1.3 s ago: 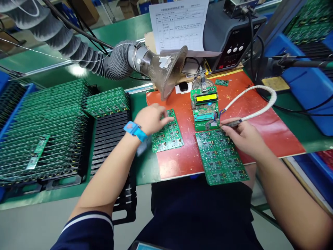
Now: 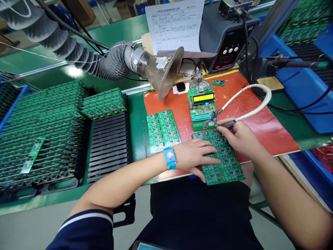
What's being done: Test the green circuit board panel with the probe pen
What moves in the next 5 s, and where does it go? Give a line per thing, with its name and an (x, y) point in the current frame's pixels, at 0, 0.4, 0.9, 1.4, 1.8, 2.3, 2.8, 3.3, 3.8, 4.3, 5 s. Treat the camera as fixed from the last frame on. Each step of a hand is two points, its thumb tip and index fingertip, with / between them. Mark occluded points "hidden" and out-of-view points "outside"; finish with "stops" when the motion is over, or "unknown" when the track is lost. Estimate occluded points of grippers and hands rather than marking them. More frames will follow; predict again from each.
probe pen with white cable: (229, 124) (229, 124) (229, 124) (242, 130) (238, 135) (233, 134) (234, 134) (235, 134) stops
left hand: (208, 183)/(219, 161) (211, 182)/(219, 163) (201, 162)/(205, 142) (201, 159)/(205, 142) stops
right hand: (218, 127)/(216, 125) (219, 127)/(216, 126) (218, 127)/(216, 126) (229, 132)/(227, 130) (225, 135)/(224, 134) (222, 136)/(220, 134) (222, 135)/(221, 134) (224, 136)/(222, 135) stops

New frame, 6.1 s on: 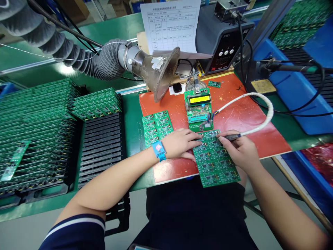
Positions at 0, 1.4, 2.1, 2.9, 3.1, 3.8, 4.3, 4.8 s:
probe pen with white cable: (232, 137) (239, 144) (234, 147) stops
right hand: (220, 138)/(219, 137) (226, 144)/(224, 142) (223, 149)/(221, 146) stops

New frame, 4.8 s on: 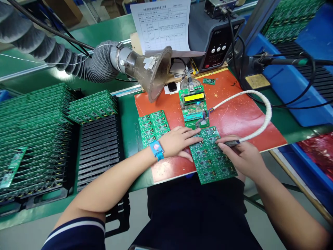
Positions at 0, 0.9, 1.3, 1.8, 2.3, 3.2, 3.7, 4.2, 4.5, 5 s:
probe pen with white cable: (231, 143) (240, 152) (239, 153) (236, 154) (237, 153) (236, 153) (236, 153) (236, 154) (236, 154) (241, 157)
right hand: (220, 144)/(218, 143) (228, 154)/(225, 151) (227, 154)/(224, 152) (225, 154)/(222, 153) (225, 155)/(222, 153) (225, 154)/(222, 154) (224, 155)/(222, 154) (226, 155)/(222, 154) (226, 156)/(222, 155) (228, 158)/(226, 154)

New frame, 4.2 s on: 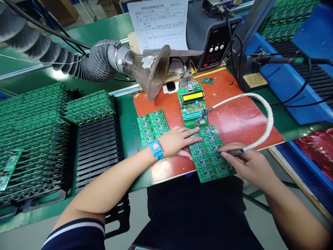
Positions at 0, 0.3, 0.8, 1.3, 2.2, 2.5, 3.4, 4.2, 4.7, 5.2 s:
probe pen with white cable: (235, 152) (235, 152) (240, 155) (245, 163) (240, 165) (239, 165) (239, 165) (239, 165) (239, 165) (245, 165)
right hand: (225, 154)/(221, 153) (225, 154)/(221, 153) (228, 156)/(225, 153) (232, 165)/(230, 162) (230, 166)/(226, 163) stops

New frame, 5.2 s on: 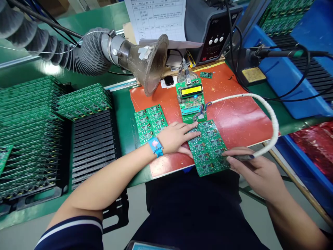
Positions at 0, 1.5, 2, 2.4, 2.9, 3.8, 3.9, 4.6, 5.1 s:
probe pen with white cable: (242, 158) (220, 164) (220, 164) (220, 164) (220, 164) (220, 163) (220, 163) (218, 150) (215, 152)
right hand: (229, 159)/(224, 156) (211, 164)/(206, 162) (210, 164)/(206, 162) (210, 164)/(206, 162) (210, 164)/(206, 162) (210, 164)/(206, 162) (210, 164)/(207, 163) (208, 152)/(204, 150) (206, 153)/(202, 151)

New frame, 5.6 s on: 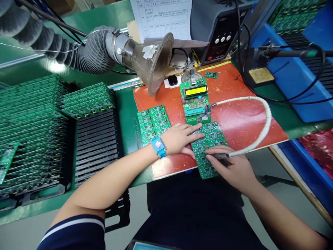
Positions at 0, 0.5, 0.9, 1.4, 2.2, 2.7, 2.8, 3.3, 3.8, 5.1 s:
probe pen with white cable: (220, 156) (220, 156) (220, 155) (220, 156) (220, 155) (221, 155) (221, 155) (220, 143) (216, 143) (216, 144)
left hand: (198, 159)/(203, 135) (199, 159)/(203, 135) (198, 159)/(203, 135) (198, 158)/(203, 135) (198, 158)/(203, 135) (197, 159)/(203, 135) (197, 159)/(203, 134) (195, 150)/(189, 124) unknown
right hand: (210, 156)/(207, 153) (210, 156)/(207, 154) (210, 156)/(207, 154) (210, 156)/(207, 153) (211, 156)/(207, 154) (211, 156)/(207, 154) (211, 155)/(207, 155) (210, 144)/(207, 143) (206, 144)/(204, 143) (206, 145)/(204, 144)

